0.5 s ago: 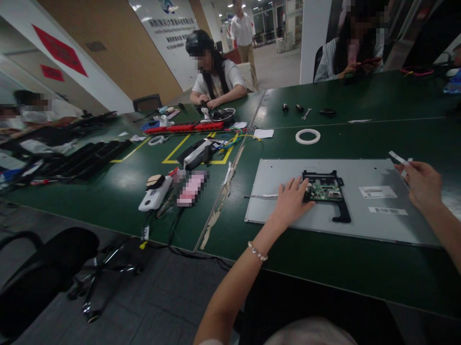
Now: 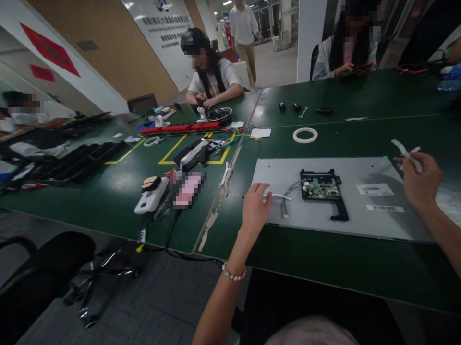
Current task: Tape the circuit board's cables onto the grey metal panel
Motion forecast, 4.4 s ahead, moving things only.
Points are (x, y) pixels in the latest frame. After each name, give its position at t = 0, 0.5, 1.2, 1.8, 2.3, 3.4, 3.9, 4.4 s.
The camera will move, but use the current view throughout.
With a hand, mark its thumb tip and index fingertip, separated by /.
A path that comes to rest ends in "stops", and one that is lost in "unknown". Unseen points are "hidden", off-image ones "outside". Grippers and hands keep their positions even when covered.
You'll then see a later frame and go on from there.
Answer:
white tape strip: hidden hidden (324, 180) (326, 179) (326, 179) (306, 178) (293, 183) (324, 177)
white tape strip: hidden hidden (338, 169) (339, 168) (340, 168) (317, 170) (303, 174) (329, 171)
white tape strip: (279, 196) (282, 197) (281, 195) (270, 183) (273, 192) (277, 201) (279, 203) (270, 201)
grey cables: (287, 194) (287, 194) (286, 193) (284, 191) (286, 191) (285, 196) (284, 198) (257, 209)
left hand: (270, 193)/(273, 187) (277, 203)/(279, 195) (279, 195)/(283, 196) (266, 182)/(270, 179) (278, 192)/(283, 188) (264, 199)/(260, 207) (268, 208)/(267, 212) (292, 180)/(293, 172)

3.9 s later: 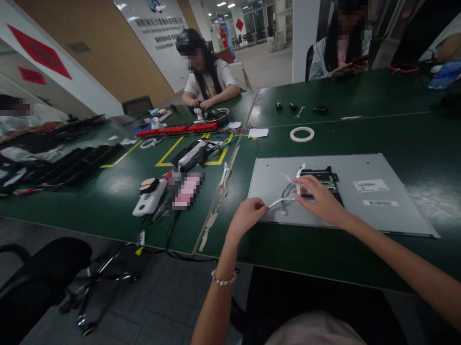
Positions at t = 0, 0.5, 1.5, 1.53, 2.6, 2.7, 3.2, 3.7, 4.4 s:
white tape strip: (291, 181) (321, 174) (329, 167) (329, 167) (328, 169) (329, 169) (329, 171) stops
white tape strip: (300, 172) (327, 168) (343, 162) (343, 162) (341, 161) (341, 161) (343, 164) (351, 163) (345, 176)
grey cables: (282, 196) (256, 208) stops
left hand: (267, 206)/(266, 211) (290, 178)/(291, 170) (322, 161)/(324, 158) (322, 161)/(324, 159) (322, 163)/(323, 160) (322, 163)/(324, 161) (321, 163)/(323, 162) (318, 163)/(318, 160) (333, 168)/(336, 173)
right hand: (299, 197)/(292, 184) (327, 180)/(329, 176) (336, 172)/(341, 166) (335, 172)/(341, 166) (336, 174)/(339, 166) (336, 174)/(339, 166) (338, 177)/(343, 169) (341, 183)/(351, 172) (343, 178)/(339, 181)

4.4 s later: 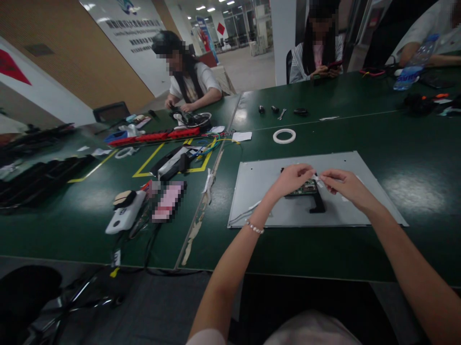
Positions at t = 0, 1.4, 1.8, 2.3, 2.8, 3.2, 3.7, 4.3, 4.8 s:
white tape strip: (319, 179) (315, 201) (317, 200) (316, 208) stops
white tape strip: (254, 206) (254, 206) (254, 206) (254, 206) (255, 207) (249, 213) (239, 212) (243, 194) (263, 196)
grey cables: (243, 215) (243, 215) (243, 215) (243, 215) (268, 199) (261, 207) (258, 207) (259, 202) (261, 207)
left hand: (312, 170)/(315, 174) (312, 203)/(306, 204) (310, 203)/(304, 196) (285, 198)/(282, 193) (249, 215)/(247, 211) (251, 213)/(251, 203) stops
right hand: (321, 179)/(320, 182) (330, 199)/(334, 200) (336, 198)/(340, 196) (330, 182)/(329, 178) (296, 195)/(290, 192) (263, 199)/(254, 198) (256, 207)/(255, 210) (260, 188)/(260, 188) (286, 164)/(270, 171)

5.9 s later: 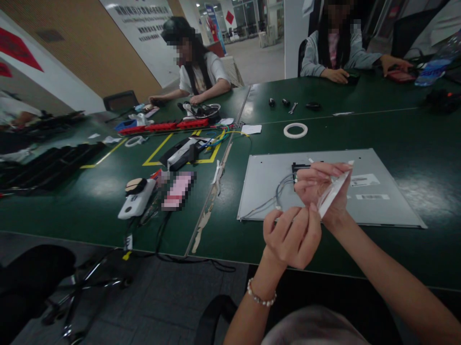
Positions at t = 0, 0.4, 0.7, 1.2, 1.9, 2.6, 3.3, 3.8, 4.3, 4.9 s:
white tape strip: (333, 194) (335, 198) (332, 197) (313, 191) (305, 177) (217, 171) stops
left hand: (312, 216)/(320, 216) (302, 212)/(306, 202) (305, 216)/(300, 194) (311, 197)/(316, 194) (292, 193)/(295, 195) (208, 172)/(211, 173) (207, 170)/(208, 176) (215, 174)/(214, 177) (213, 176)/(213, 174) (267, 142)/(267, 132)
right hand: (353, 170)/(347, 171) (359, 175)/(350, 176) (354, 176)/(344, 180) (322, 177)/(316, 178) (309, 167)/(308, 163) (289, 180)/(285, 174) (284, 186)/(279, 180) (283, 189)/(278, 183) (283, 190)/(276, 185) (272, 202)/(265, 201)

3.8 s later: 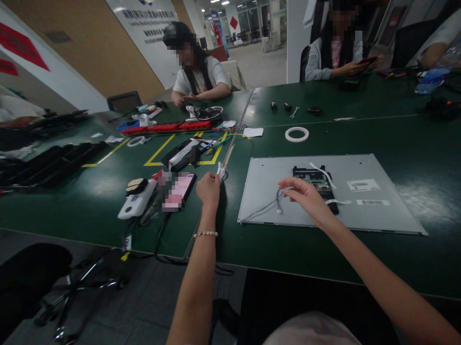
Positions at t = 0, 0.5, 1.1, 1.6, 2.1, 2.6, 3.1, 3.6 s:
white tape roll: (297, 134) (297, 134) (297, 134) (298, 128) (290, 137) (306, 143) (303, 166) (321, 167)
left hand: (217, 176)/(216, 179) (215, 177)/(214, 176) (268, 145)/(269, 136) (290, 139)/(296, 132) (291, 145)/(292, 145) (291, 151)/(295, 150) (289, 174)/(290, 175) (298, 182)/(305, 189)
right hand: (285, 193)/(279, 186) (284, 194)/(277, 188) (274, 205)/(266, 204) (271, 210)/(260, 211) (278, 195)/(269, 196) (321, 162)/(326, 142) (326, 168)/(317, 183) (344, 164)/(340, 181)

